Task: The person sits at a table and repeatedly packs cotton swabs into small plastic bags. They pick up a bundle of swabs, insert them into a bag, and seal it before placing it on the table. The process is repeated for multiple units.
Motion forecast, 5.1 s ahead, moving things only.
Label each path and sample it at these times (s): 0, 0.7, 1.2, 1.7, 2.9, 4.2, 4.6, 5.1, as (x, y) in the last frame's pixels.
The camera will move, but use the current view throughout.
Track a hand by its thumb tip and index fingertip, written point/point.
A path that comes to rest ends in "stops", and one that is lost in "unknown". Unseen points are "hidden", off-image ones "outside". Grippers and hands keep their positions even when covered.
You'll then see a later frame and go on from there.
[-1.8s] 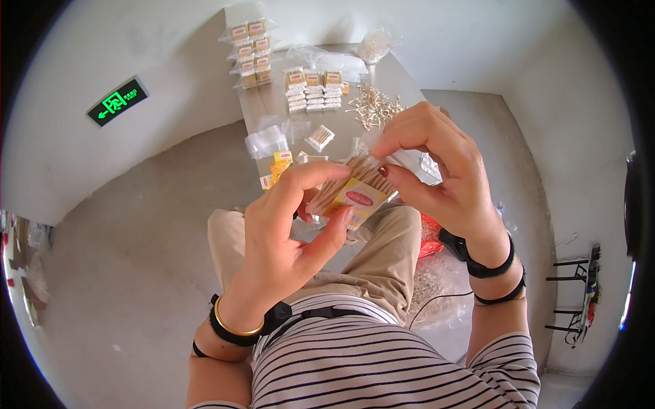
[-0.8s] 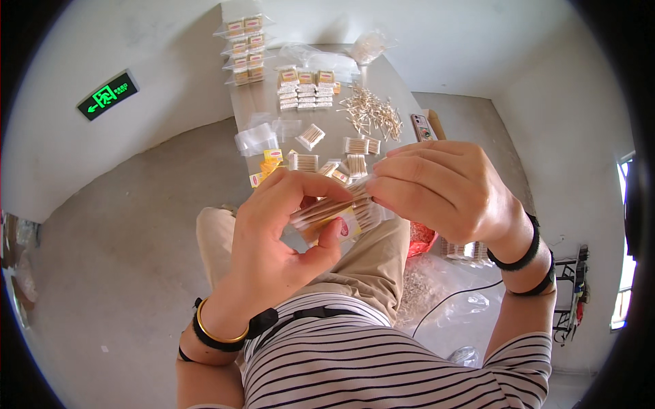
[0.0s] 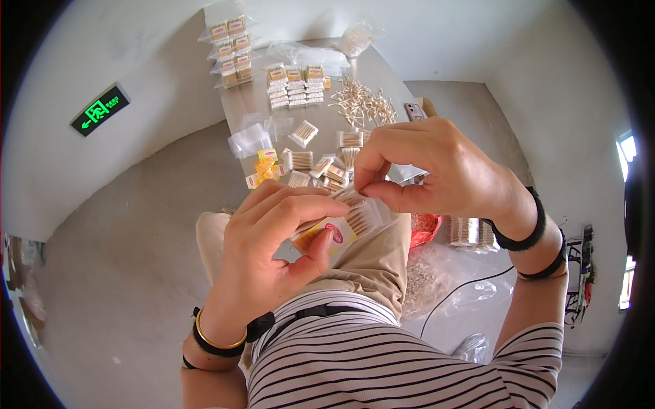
clear bag of cotton swabs with yellow label: (338, 225) (334, 224) (325, 219) (325, 216) (321, 213) (327, 179) (332, 188) (342, 190)
left hand: (324, 232)/(339, 210) (325, 234)/(336, 204) (319, 235)/(322, 198) (321, 231)/(319, 195) (321, 234)/(319, 206) (312, 196)/(297, 165) (320, 205)/(304, 174) (327, 209)/(310, 180)
right hand: (373, 190)/(373, 178) (376, 198)/(369, 182) (372, 201)/(355, 177) (370, 193)/(357, 174) (371, 198)/(354, 175) (333, 200)/(330, 157) (341, 207)/(343, 165) (350, 219)/(352, 169)

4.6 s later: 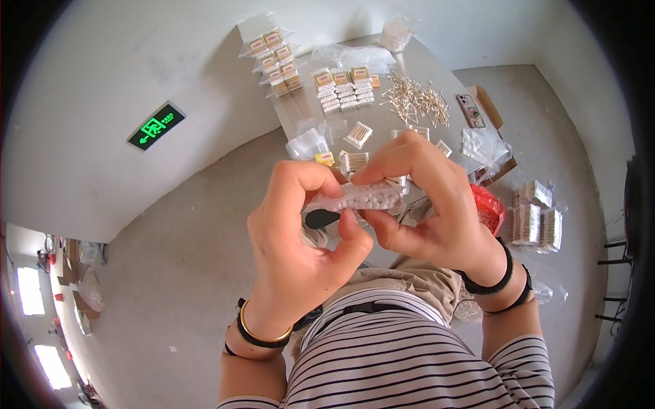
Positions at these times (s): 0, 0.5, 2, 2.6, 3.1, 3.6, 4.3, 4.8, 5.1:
clear bag of cotton swabs with yellow label: (358, 198) (366, 200) (370, 195) (372, 198) (359, 184) (354, 195) (349, 202) (361, 198) (362, 198)
left hand: (350, 213)/(330, 187) (356, 217)/(333, 193) (345, 178)/(335, 162) (346, 186)/(343, 167) (368, 199)/(321, 141) (371, 217)/(337, 176) (356, 208)/(334, 191) (365, 220)/(348, 188) (360, 208)/(350, 188)
right hand: (369, 215)/(365, 177) (376, 227)/(374, 179) (366, 176)/(355, 153) (368, 183)/(358, 161) (366, 182)/(360, 149) (376, 207)/(372, 165) (372, 210)/(369, 161) (393, 204)/(385, 174) (387, 199)/(381, 173)

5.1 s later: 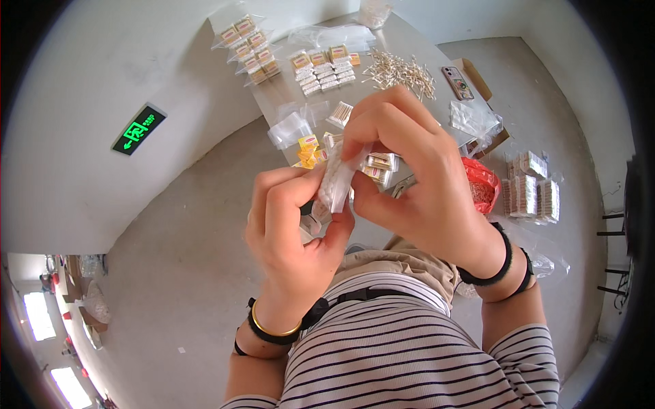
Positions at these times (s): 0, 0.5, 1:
left hand: (339, 193)/(323, 172) (345, 206)/(306, 183) (340, 196)/(320, 162)
right hand: (366, 180)/(355, 152) (367, 186)/(358, 160) (355, 172)/(347, 149)

